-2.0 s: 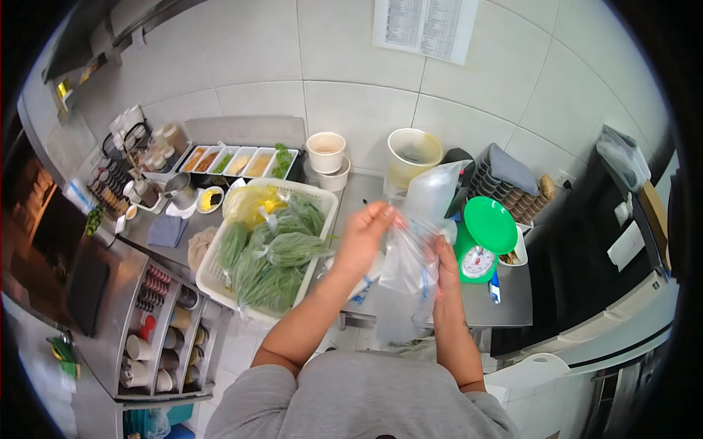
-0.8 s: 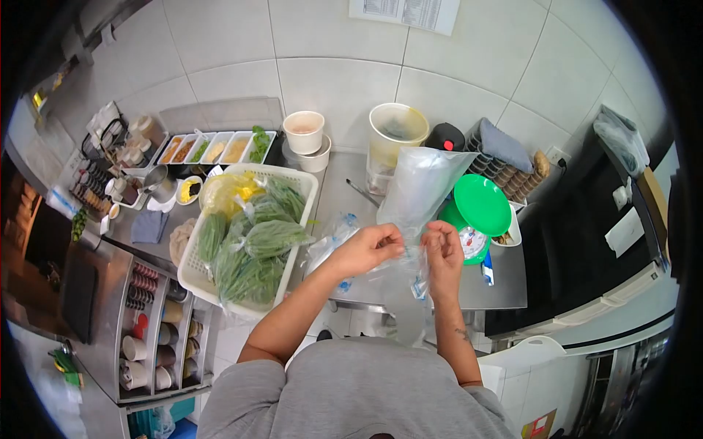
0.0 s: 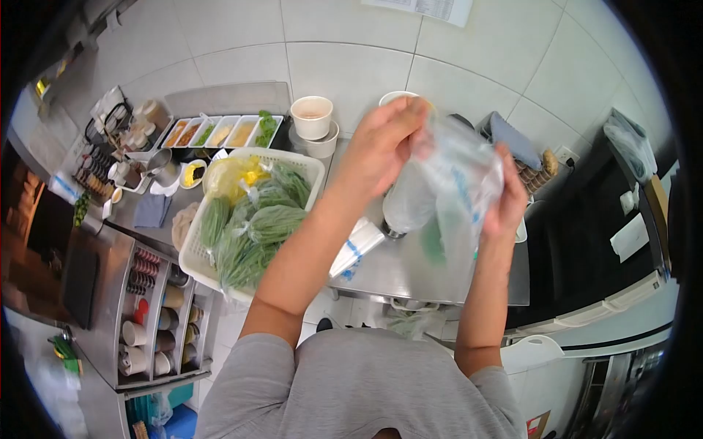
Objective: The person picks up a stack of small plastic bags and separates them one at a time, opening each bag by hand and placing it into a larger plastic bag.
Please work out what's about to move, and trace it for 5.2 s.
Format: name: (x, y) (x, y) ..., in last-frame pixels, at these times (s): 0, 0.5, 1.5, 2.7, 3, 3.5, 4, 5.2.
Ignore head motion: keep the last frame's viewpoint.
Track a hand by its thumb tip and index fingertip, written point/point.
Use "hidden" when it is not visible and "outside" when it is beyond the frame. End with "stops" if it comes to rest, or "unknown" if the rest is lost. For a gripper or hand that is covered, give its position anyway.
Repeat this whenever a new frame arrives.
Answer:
stack of small clear plastic bags: (356, 246) (356, 246) (360, 242) (364, 262) stops
small clear plastic bag: (456, 181) (425, 185) (433, 168) (433, 168) (433, 168) (433, 168) hidden hidden
small clear plastic bag: hidden hidden hidden (349, 215) (371, 267) (424, 257) (417, 187) (431, 168)
left hand: (420, 109)/(418, 126) (369, 214)/(365, 211) (348, 251)/(348, 245) (339, 183)/(332, 186) (372, 211)/(365, 215) (406, 185)/(406, 200) (387, 184)/(385, 186) (400, 191)/(399, 197)
right hand: (505, 162)/(495, 146) (432, 209)/(430, 206) (373, 269)/(370, 248) (362, 183)/(359, 174) (396, 213)/(391, 201) (450, 220)/(437, 208) (429, 196)/(423, 196) (454, 220)/(439, 206)

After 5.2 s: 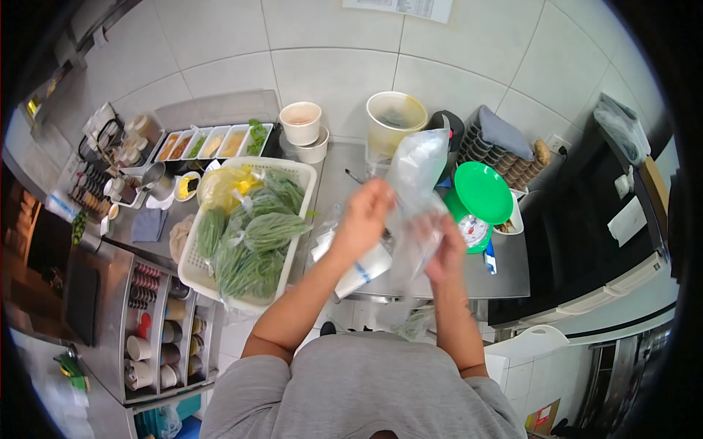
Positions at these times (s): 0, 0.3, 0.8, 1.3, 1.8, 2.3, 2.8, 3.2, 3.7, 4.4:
stack of small clear plastic bags: (360, 266) (360, 266) (361, 256) (357, 233) (348, 232) (333, 230) stops
small clear plastic bag: (415, 239) (438, 175) (412, 172) (410, 152) (410, 152) (410, 152) hidden hidden hidden hidden
small clear plastic bag: hidden hidden hidden hidden (364, 238) (387, 257) (442, 175) (410, 171) (415, 154) (415, 154)
small clear plastic bag: hidden hidden hidden hidden hidden hidden hidden (389, 266) (384, 254) (404, 244)
left hand: (391, 191)/(390, 198) (396, 124)/(396, 133) (354, 242)/(350, 239) (351, 229)/(350, 224) (363, 185)/(356, 192) (392, 204)/(387, 207) (388, 83)/(397, 101) (372, 177)/(370, 180) (404, 221)/(397, 210) (402, 182)/(394, 190)
right hand: (446, 216)/(430, 204) (469, 155)/(460, 148) (413, 209)/(412, 213) (361, 238)/(372, 209) (377, 188)/(372, 188) (405, 208)/(400, 205) (480, 134)/(462, 123) (418, 204)/(420, 199) (431, 204)/(417, 196) (439, 215)/(423, 206)

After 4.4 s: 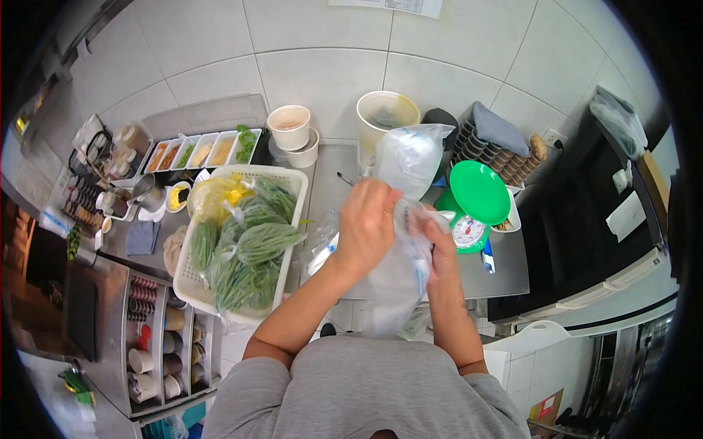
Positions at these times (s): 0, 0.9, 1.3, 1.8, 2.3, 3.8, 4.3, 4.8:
small clear plastic bag: (400, 263) (402, 182) (409, 169) (409, 169) (409, 169) hidden hidden hidden
small clear plastic bag: hidden (382, 276) (395, 266) (391, 264) (412, 263) (406, 169) stops
small clear plastic bag: hidden hidden hidden hidden hidden (382, 265) (393, 293) (434, 286)
left hand: (396, 192)/(388, 200) (370, 190)/(372, 193) (401, 240)/(397, 232) (389, 224)/(385, 226) (397, 207)/(393, 222) (394, 235)/(392, 231) (385, 223)/(380, 226) (395, 214)/(386, 221)
right hand: (436, 223)/(419, 214) (410, 203)/(408, 201) (445, 225)/(425, 214) (410, 233)/(408, 212) (430, 227)/(424, 217) (429, 234)/(415, 208) (405, 235)/(398, 219) (418, 232)/(408, 220)

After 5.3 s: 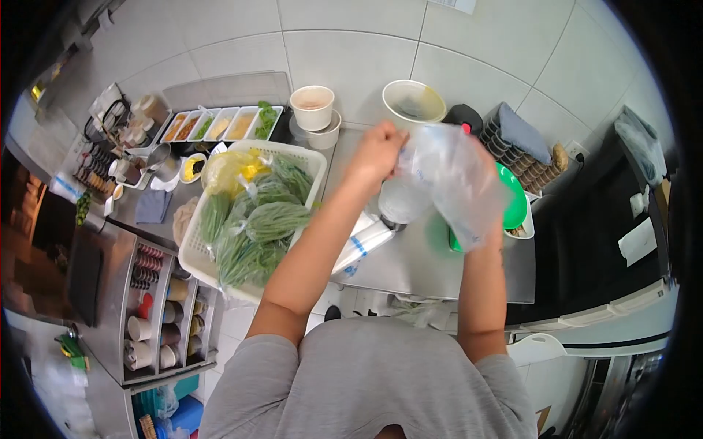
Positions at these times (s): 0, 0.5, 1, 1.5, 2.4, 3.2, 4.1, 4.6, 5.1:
stack of small clear plastic bags: (361, 240) (370, 239) (370, 193) (359, 243) (348, 214) (335, 231) stops
small clear plastic bag: (453, 181) (422, 170) (425, 163) (425, 163) (425, 163) (425, 163) hidden hidden hidden
small clear plastic bag: hidden hidden hidden hidden hidden (406, 259) (427, 167) (432, 162) (432, 162)
small clear plastic bag: hidden hidden hidden hidden hidden hidden (429, 244) (418, 291) (406, 284)
left hand: (403, 134)/(404, 149) (383, 204)/(374, 198) (343, 206)/(350, 198) (346, 240)/(347, 230) (336, 196)/(329, 190) (386, 194)/(385, 194) (387, 176)/(389, 179) (411, 227)/(405, 217) (404, 226)/(399, 225)
right hand: (465, 154)/(450, 142) (433, 189)/(429, 192) (409, 227)/(392, 233) (376, 255)/(381, 237) (360, 197)/(362, 181) (403, 207)/(401, 198) (431, 189)/(428, 190) (438, 229)/(433, 224) (413, 231)/(419, 207)

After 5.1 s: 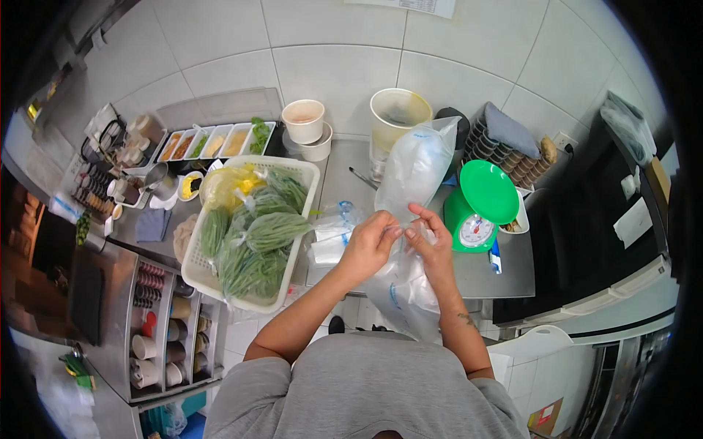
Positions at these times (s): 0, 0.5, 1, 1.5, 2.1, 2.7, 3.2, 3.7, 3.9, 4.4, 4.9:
small clear plastic bag: (404, 283) (407, 283) (411, 271) (435, 246) (416, 181) (407, 168) stops
small clear plastic bag: hidden hidden hidden hidden (405, 271) (409, 282) (393, 269) (392, 275) (389, 269) (384, 266) (382, 267)
left hand: (399, 228)/(394, 228) (397, 219)/(395, 218) (402, 221)/(404, 217) (389, 180)/(400, 192) (382, 190)/(383, 185) (409, 237)/(405, 230) (395, 248)/(392, 229) (390, 240)/(383, 235) (383, 234)/(376, 232) (381, 230)/(376, 226) (373, 227)/(367, 228)
right hand: (407, 232)/(411, 209) (420, 225)/(418, 221) (417, 226)/(418, 218) (471, 213)/(461, 204) (421, 206)/(417, 204) (447, 210)/(438, 214) (408, 233)/(409, 229) (397, 239)/(395, 218) (392, 245)/(388, 228) (401, 227)/(407, 226) (388, 246)/(398, 217)

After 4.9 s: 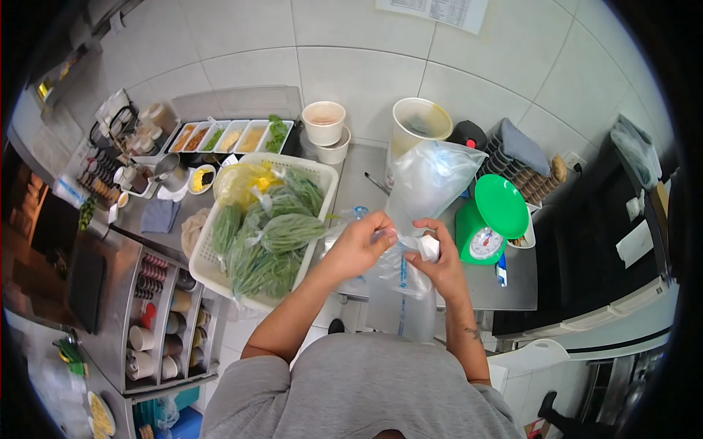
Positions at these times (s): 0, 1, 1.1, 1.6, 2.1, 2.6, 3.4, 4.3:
small clear plastic bag: (402, 274) (416, 282) (419, 282) (465, 199) (426, 192) (430, 184) stops
small clear plastic bag: hidden hidden hidden hidden (417, 273) (427, 286) (429, 282) (431, 282)
left hand: (395, 235)/(388, 235) (410, 214)/(406, 225) (408, 210)/(407, 224) (430, 132)/(433, 142) (394, 192)/(396, 195) (425, 244)/(419, 240) (415, 240)/(413, 241) (403, 204)/(408, 211)
right hand: (409, 255)/(419, 226) (438, 247)/(438, 243) (433, 250)/(436, 248) (495, 169)/(488, 148) (431, 213)/(432, 205) (443, 244)/(442, 220) (435, 261)/(439, 229) (446, 247)/(444, 253)

